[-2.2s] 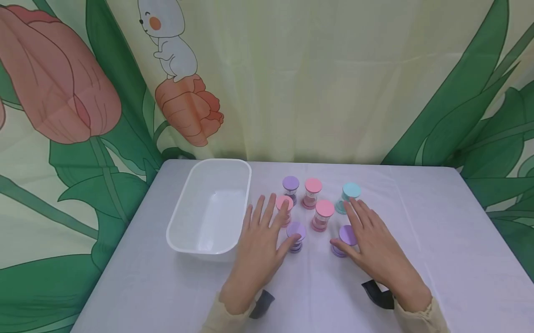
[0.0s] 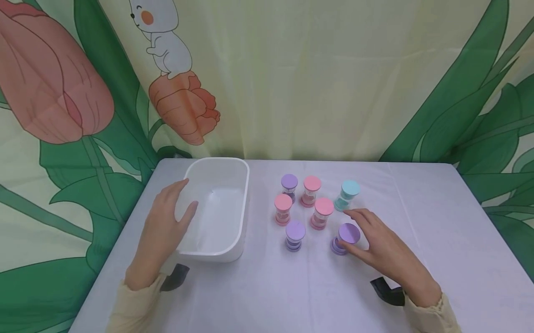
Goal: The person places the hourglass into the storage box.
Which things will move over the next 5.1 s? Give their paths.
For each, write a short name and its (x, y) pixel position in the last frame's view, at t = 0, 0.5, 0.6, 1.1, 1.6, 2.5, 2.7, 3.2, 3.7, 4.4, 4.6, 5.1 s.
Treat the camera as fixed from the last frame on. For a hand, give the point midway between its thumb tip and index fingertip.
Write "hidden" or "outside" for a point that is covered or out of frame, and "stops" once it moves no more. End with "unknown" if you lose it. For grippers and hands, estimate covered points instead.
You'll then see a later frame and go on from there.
purple hourglass: (345, 239) (345, 239) (345, 239) (345, 239) (344, 238) (340, 235) (341, 229) (337, 216) (332, 219) (318, 202) (310, 197) (288, 188)
left hand: (192, 193) (183, 190) stops
right hand: (346, 231) (346, 233) (346, 233) (346, 235) (347, 237) (344, 231) (345, 227) (341, 213) (333, 212) (321, 197) (312, 192) (290, 182)

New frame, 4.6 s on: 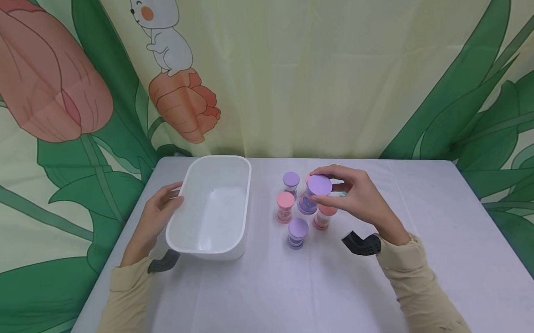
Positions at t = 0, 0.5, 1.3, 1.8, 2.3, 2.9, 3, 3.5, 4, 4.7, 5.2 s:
purple hourglass: (314, 195) (292, 186) (258, 171) (239, 164) (222, 165) (212, 166) (212, 167) (211, 173) (212, 182) stops
right hand: (316, 189) (293, 180) (255, 167) (234, 160) (216, 158) (204, 158) (204, 159) (202, 166) (203, 178) (207, 182) (205, 177)

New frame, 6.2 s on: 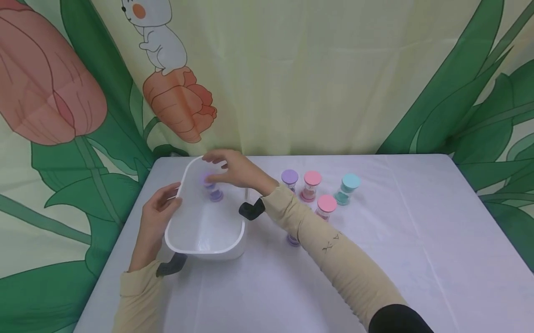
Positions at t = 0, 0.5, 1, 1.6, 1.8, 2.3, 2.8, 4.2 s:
right hand: (206, 170) (221, 172) (241, 178) (265, 185) (274, 188) (295, 195) (314, 195) (320, 204)

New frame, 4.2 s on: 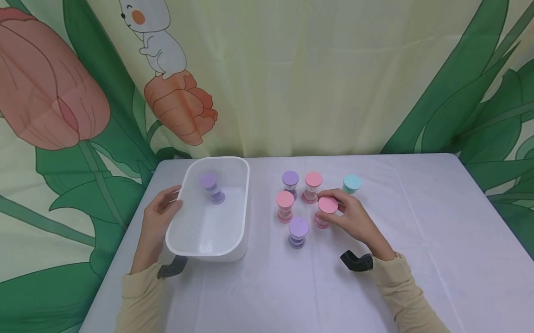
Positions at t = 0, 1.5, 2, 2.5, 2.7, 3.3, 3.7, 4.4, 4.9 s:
pink hourglass: (325, 213) (313, 203) (301, 200) (274, 193) (267, 190) (247, 178) (237, 175) (222, 170) (220, 172)
right hand: (320, 206) (313, 190) (300, 182) (279, 175) (272, 174) (251, 165) (241, 161) (223, 157) (217, 159)

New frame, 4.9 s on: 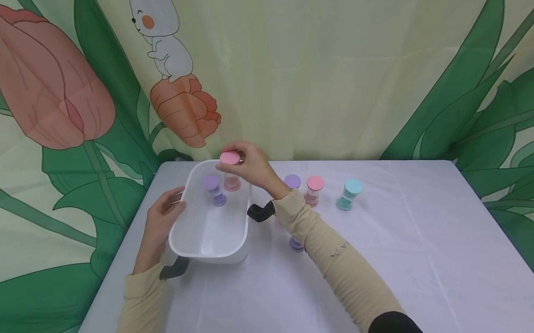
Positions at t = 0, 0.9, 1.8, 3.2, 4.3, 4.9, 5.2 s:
pink hourglass: (231, 171) (226, 178) (226, 184) (232, 190) stops
right hand: (222, 161) (215, 167) (218, 177) (222, 181) (228, 172) (243, 173) (251, 175)

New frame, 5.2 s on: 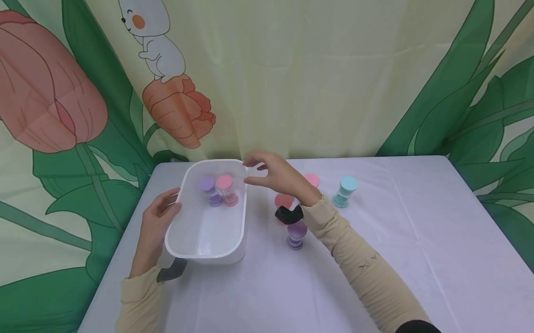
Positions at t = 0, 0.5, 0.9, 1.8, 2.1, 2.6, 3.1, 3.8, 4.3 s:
purple hourglass: (288, 185) (288, 185) (288, 185) (288, 185) (288, 186) (288, 186) (284, 181) (274, 174) (260, 170)
right hand: (246, 175) (264, 179) (275, 181) (283, 180) (285, 182) (285, 184) (282, 177) (271, 166) (254, 163)

